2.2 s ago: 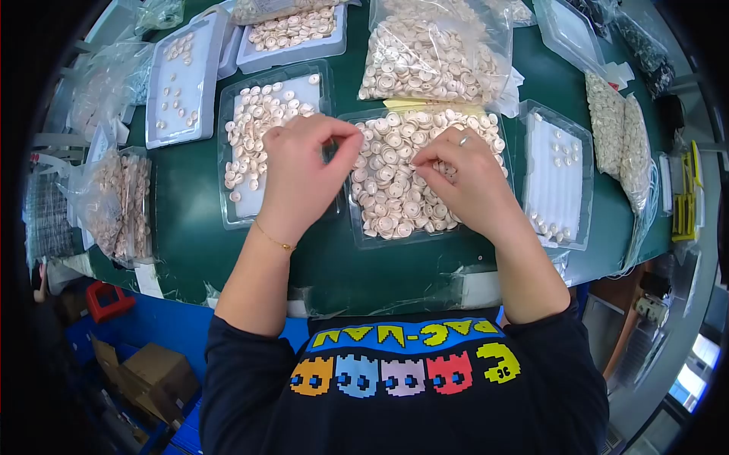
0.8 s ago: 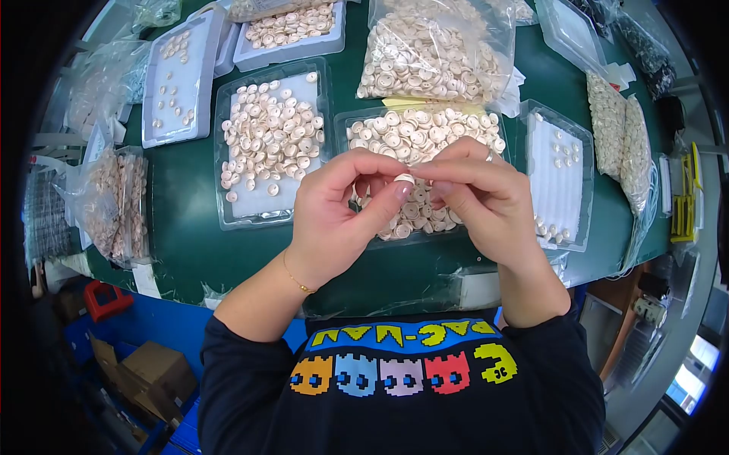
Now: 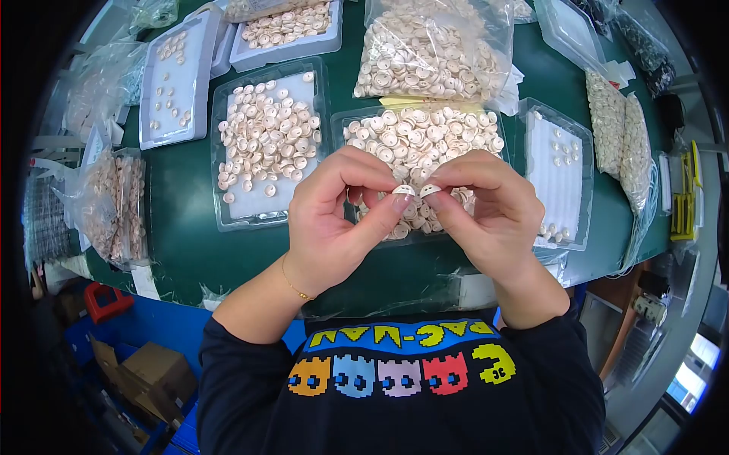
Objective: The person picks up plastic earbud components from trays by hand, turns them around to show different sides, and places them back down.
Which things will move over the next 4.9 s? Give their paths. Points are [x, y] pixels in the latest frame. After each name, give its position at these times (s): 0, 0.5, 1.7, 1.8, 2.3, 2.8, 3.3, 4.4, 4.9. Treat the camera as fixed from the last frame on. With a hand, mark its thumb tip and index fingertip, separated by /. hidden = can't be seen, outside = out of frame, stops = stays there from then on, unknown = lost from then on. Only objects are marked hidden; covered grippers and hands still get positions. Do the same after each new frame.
white earbud shell: [403, 191] [382, 169] hidden hidden hidden hidden hidden hidden hidden
white earbud shell: hidden hidden hidden hidden [385, 157] [393, 167] [404, 185] [391, 180] [408, 186]
white earbud shell: hidden hidden hidden hidden [425, 150] [431, 164] [433, 181] [442, 184] [451, 166]
left hand: [393, 200]/[388, 189] [379, 169]/[399, 164] [319, 119]/[325, 104] [371, 160]/[376, 150] [380, 164]/[384, 158] [387, 175]/[399, 157] [396, 195]/[401, 179] [386, 180]/[413, 185] [400, 176]/[427, 179]
right hand: [434, 194]/[440, 176] [435, 177]/[422, 163] [430, 185]/[426, 179] [428, 191]/[423, 183] [435, 153]/[429, 143] [433, 172]/[430, 154] [437, 189]/[434, 169] [445, 184]/[434, 170] [448, 164]/[440, 153]

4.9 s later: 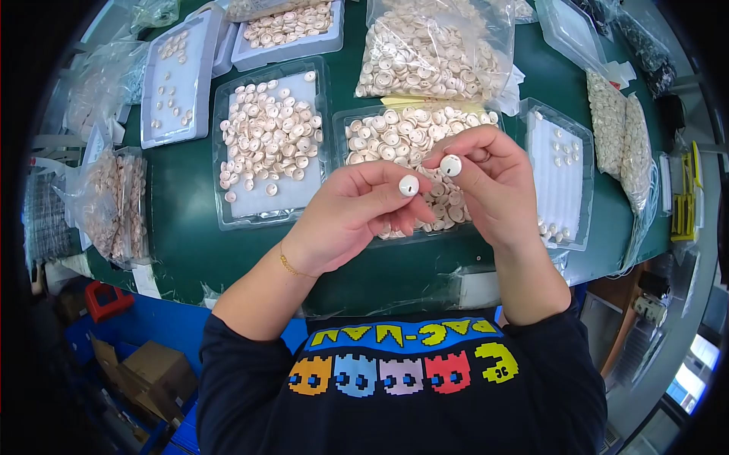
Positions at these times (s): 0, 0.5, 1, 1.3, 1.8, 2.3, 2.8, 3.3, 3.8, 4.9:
white earbud shell: hidden hidden [386, 168] [392, 169] [394, 178] [396, 184] [399, 183] [401, 183] [392, 187] hidden
white earbud shell: hidden hidden [430, 166] [430, 164] [425, 173] [432, 179] [428, 184] [428, 190] [441, 189] hidden
left hand: [401, 176]/[428, 179] [306, 113]/[314, 98] [377, 172]/[383, 168] [384, 175]/[396, 165] [393, 186]/[405, 152] [392, 193]/[396, 150] unknown
right hand: [449, 164]/[440, 153] [442, 163]/[436, 154] [438, 174]/[438, 166] [431, 172]/[440, 169] [435, 185]/[432, 171] [438, 185]/[421, 174] [434, 189]/[426, 146] [435, 187]/[431, 150] [441, 187]/[428, 167] [415, 197]/[399, 174]

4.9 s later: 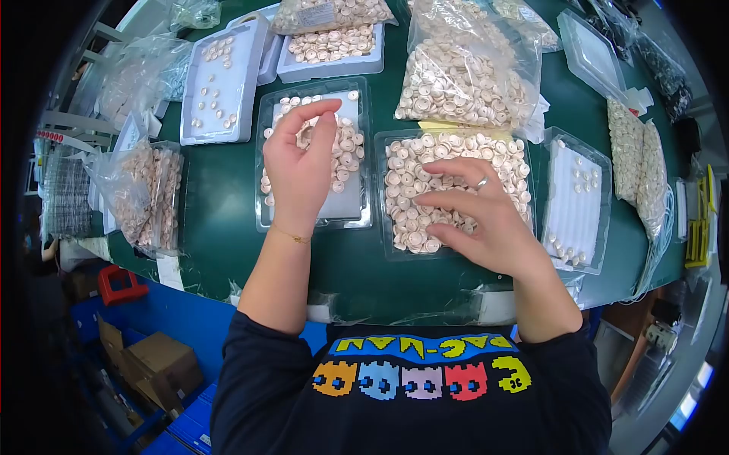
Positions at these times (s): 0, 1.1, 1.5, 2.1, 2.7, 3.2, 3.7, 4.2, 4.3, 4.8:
white earbud shell: hidden hidden [427, 186] [428, 198] [431, 204] [435, 209] [426, 203] [429, 208] [430, 208] [425, 215]
white earbud shell: hidden hidden [464, 176] [462, 196] [461, 206] [461, 209] [470, 213] [472, 215] [472, 214] [435, 215]
left hand: [335, 120]/[340, 104] [391, 178]/[391, 171] [423, 197]/[424, 185] [424, 205]/[428, 192] [425, 213]/[426, 200] [429, 219]/[428, 206] [422, 204]/[441, 205] [430, 204]/[448, 210] [430, 204]/[446, 209] [430, 208]/[449, 198]
right hand: [444, 218]/[431, 195] [474, 175]/[471, 165] [471, 178]/[468, 167] [469, 196]/[460, 186] [467, 208]/[460, 190] [464, 216]/[460, 194] [468, 207]/[462, 196] [473, 211]/[460, 198] [472, 210]/[460, 197] [469, 195]/[457, 188]

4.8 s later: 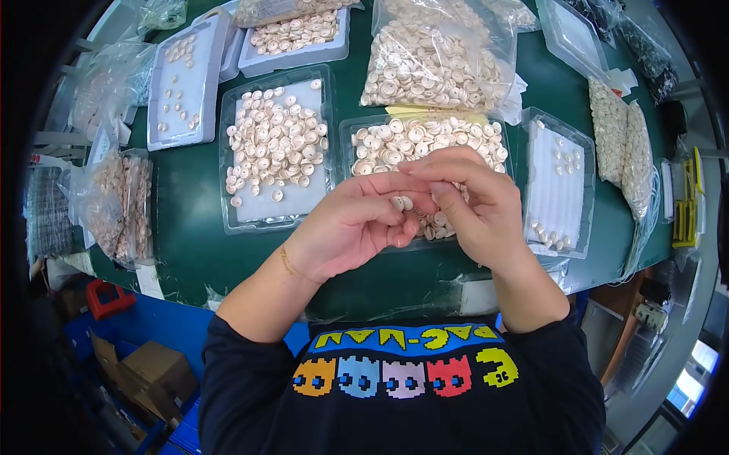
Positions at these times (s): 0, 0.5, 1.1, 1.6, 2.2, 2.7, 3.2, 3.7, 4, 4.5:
white earbud shell: hidden hidden [396, 179] [407, 198] [410, 199] [407, 201] [406, 198] [408, 197] [398, 188] [395, 187]
white earbud shell: hidden [433, 190] [438, 164] [435, 197] [429, 197] [430, 197] [430, 196] [428, 195] [438, 195] [441, 194]
left hand: [400, 197]/[421, 185] [347, 154]/[346, 149] [392, 185]/[391, 177] [400, 209]/[402, 193] [399, 211]/[395, 198] [405, 209]/[395, 201] [396, 207]/[391, 197] [399, 207]/[392, 195] [394, 188]/[397, 184] [393, 185]/[405, 193]
right hand: [441, 181]/[429, 174] [449, 190]/[446, 182] [448, 169]/[437, 161] [439, 202]/[430, 182] [432, 201]/[432, 181] [434, 203]/[434, 182] [434, 205]/[437, 181] [433, 202]/[434, 180] [436, 193]/[436, 179] [438, 190]/[434, 177]

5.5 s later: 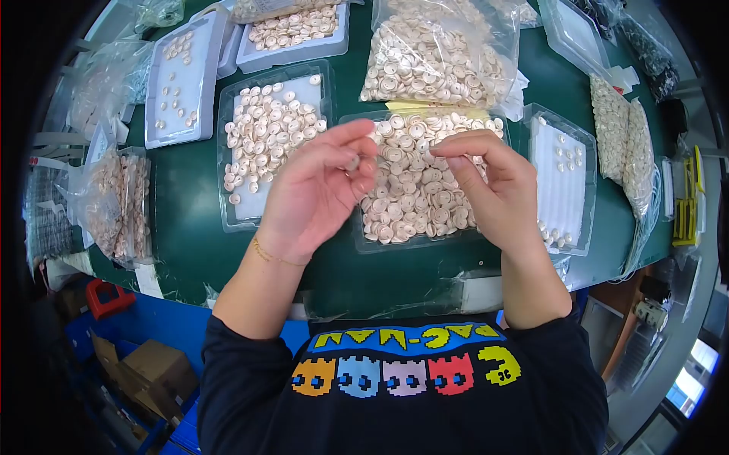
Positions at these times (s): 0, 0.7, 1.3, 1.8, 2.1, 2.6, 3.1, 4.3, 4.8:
white earbud shell: hidden [390, 186] [400, 191] [406, 194] [405, 196] [402, 194] [396, 189] hidden hidden
white earbud shell: hidden [419, 167] [433, 187] [429, 192] [429, 195] [430, 195] [439, 194] hidden hidden
left hand: [349, 155]/[367, 128] [383, 186]/[384, 185] [391, 201]/[398, 167] [394, 203]/[394, 165] [400, 206]/[393, 186] [400, 201]/[396, 183] [395, 185]/[411, 188] [331, 127]/[333, 118] [387, 176]/[379, 172]
right hand: [448, 165]/[441, 157] [432, 174]/[424, 164] [436, 188]/[427, 173] [431, 198]/[428, 179] [433, 199]/[432, 180] [430, 196]/[433, 179] [441, 187]/[432, 179] [452, 186]/[446, 178] [446, 194]/[448, 186]

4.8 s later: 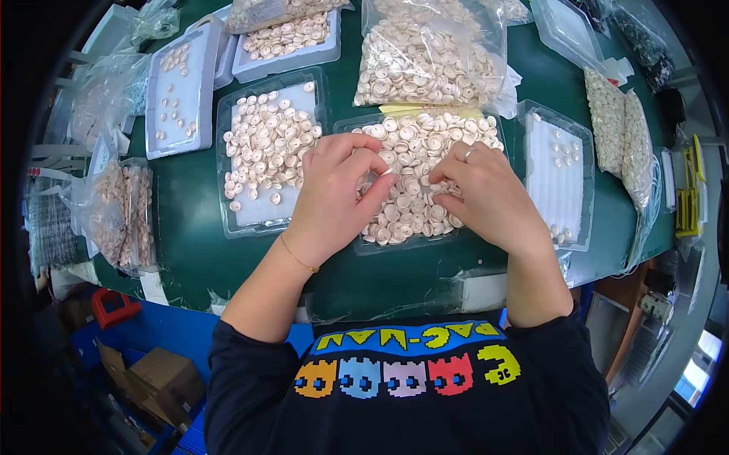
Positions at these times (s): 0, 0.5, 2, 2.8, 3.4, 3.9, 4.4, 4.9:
white earbud shell: [388, 172] [406, 187] [400, 202] [391, 194] [380, 190] hidden hidden hidden
white earbud shell: hidden [439, 173] [422, 201] [439, 198] [373, 217] hidden hidden hidden
white earbud shell: hidden hidden hidden hidden hidden hidden [392, 174] [394, 192]
left hand: [385, 180]/[377, 176] [397, 195]/[396, 184] [395, 210]/[389, 193] [389, 191]/[406, 196] [375, 189]/[400, 169] [367, 168]/[365, 163] [382, 180]/[381, 174] [394, 205]/[392, 179]
right hand: [445, 195]/[446, 188] [441, 177]/[443, 170] [428, 203]/[424, 185] [439, 193]/[429, 182] [443, 177]/[432, 168] [451, 183]/[448, 178] [440, 177]/[439, 171] [439, 187]/[432, 174]

